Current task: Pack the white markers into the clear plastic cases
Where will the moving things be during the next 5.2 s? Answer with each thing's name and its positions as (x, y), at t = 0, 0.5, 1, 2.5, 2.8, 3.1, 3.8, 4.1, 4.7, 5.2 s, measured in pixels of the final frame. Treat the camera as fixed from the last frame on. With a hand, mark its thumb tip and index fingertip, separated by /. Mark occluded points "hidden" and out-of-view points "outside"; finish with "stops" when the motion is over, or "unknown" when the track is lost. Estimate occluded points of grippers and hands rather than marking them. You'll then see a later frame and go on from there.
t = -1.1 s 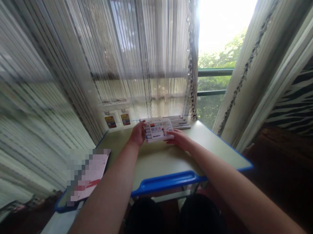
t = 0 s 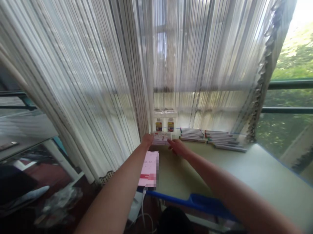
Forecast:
clear plastic case with colorful label: (171, 123) (171, 123) (171, 123) (174, 119) (181, 123) (215, 133) (230, 158) (231, 157) (229, 153) (229, 144)
left hand: (156, 137)/(156, 138) (155, 139)/(154, 140) (156, 136)/(156, 134) (174, 123)/(173, 120) (178, 121)/(176, 120) (205, 124)/(200, 124) (211, 137)/(211, 139) (197, 130)/(205, 135) (201, 132)/(204, 132) (207, 132)/(211, 132)
right hand: (167, 140)/(168, 146) (168, 142)/(169, 145) (168, 141)/(171, 141) (181, 114)/(177, 116) (182, 118)/(185, 115) (217, 126)/(217, 123) (226, 145)/(222, 143) (231, 145)/(223, 139) (236, 144)/(225, 135) (246, 148)/(231, 133)

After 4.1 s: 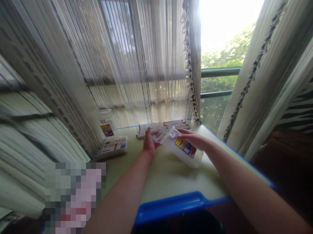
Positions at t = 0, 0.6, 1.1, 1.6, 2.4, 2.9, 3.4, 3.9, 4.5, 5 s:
clear plastic case with colorful label: (183, 147) (180, 144) (178, 136) (173, 139) (170, 129) (156, 125) (156, 125) (159, 126) (165, 129) (165, 129)
white marker with green end: (180, 137) (180, 137) (180, 137) (180, 137) (180, 137) (180, 137) (180, 136) (182, 137) (187, 121) (191, 126)
left hand: (150, 128)/(158, 131) (154, 129)/(157, 128) (157, 128)/(161, 127) (154, 126)/(157, 121) (167, 142)/(166, 127) (164, 133)/(153, 126) (163, 133)/(153, 126) (163, 136)/(154, 126) (164, 139)/(160, 130) (165, 139)/(160, 130)
right hand: (178, 136)/(173, 132) (180, 136)/(172, 128) (188, 137)/(176, 125) (172, 146)/(169, 131) (171, 139)/(171, 127) (181, 136)/(179, 128) (184, 136)/(181, 133) (185, 137)/(183, 134) (188, 123)/(187, 120) (180, 130)/(182, 123)

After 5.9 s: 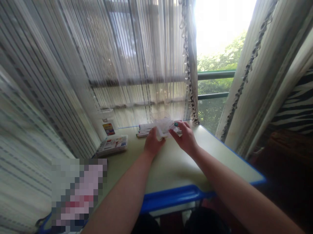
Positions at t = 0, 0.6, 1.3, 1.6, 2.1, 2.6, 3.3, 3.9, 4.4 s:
white marker with green end: (174, 126) (185, 122) (184, 129) (185, 127) (193, 119) (193, 120) (196, 118) (191, 112) (190, 122)
right hand: (171, 131)/(172, 126) (192, 118)/(201, 112) (182, 127)/(185, 120) (183, 127)/(186, 121) (183, 118)/(181, 120) (184, 122)/(185, 119) (185, 119)/(187, 119) (183, 122)/(186, 111) (181, 129)/(185, 117)

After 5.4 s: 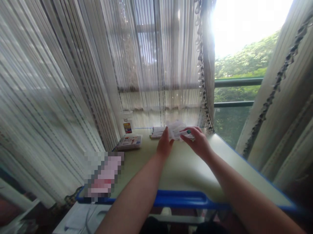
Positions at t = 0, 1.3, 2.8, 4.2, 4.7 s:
white marker with green end: (185, 133) (176, 135) hidden (172, 140) (172, 139)
white marker with yellow end: hidden hidden (198, 129) (177, 140) (176, 139)
right hand: (182, 136)/(183, 131) (180, 140)/(175, 134) (198, 133)/(201, 124) (175, 143)/(174, 137) (176, 144)/(174, 139)

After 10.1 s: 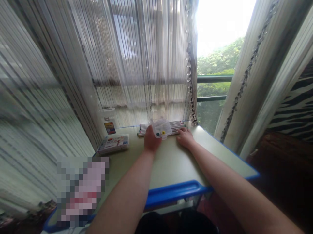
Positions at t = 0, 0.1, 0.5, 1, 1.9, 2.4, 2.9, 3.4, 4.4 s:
white marker with blue end: (174, 133) (174, 133) (173, 135) (179, 126) (180, 131) (179, 129) (183, 132) (177, 137) (177, 133)
right hand: (178, 136)/(176, 130) (178, 137)/(176, 130) (176, 135)/(175, 136) (177, 129)/(178, 127) (180, 131)/(178, 129) (176, 130)/(174, 128) (177, 131)/(177, 127) (170, 137)/(169, 137) (173, 133)/(173, 132)

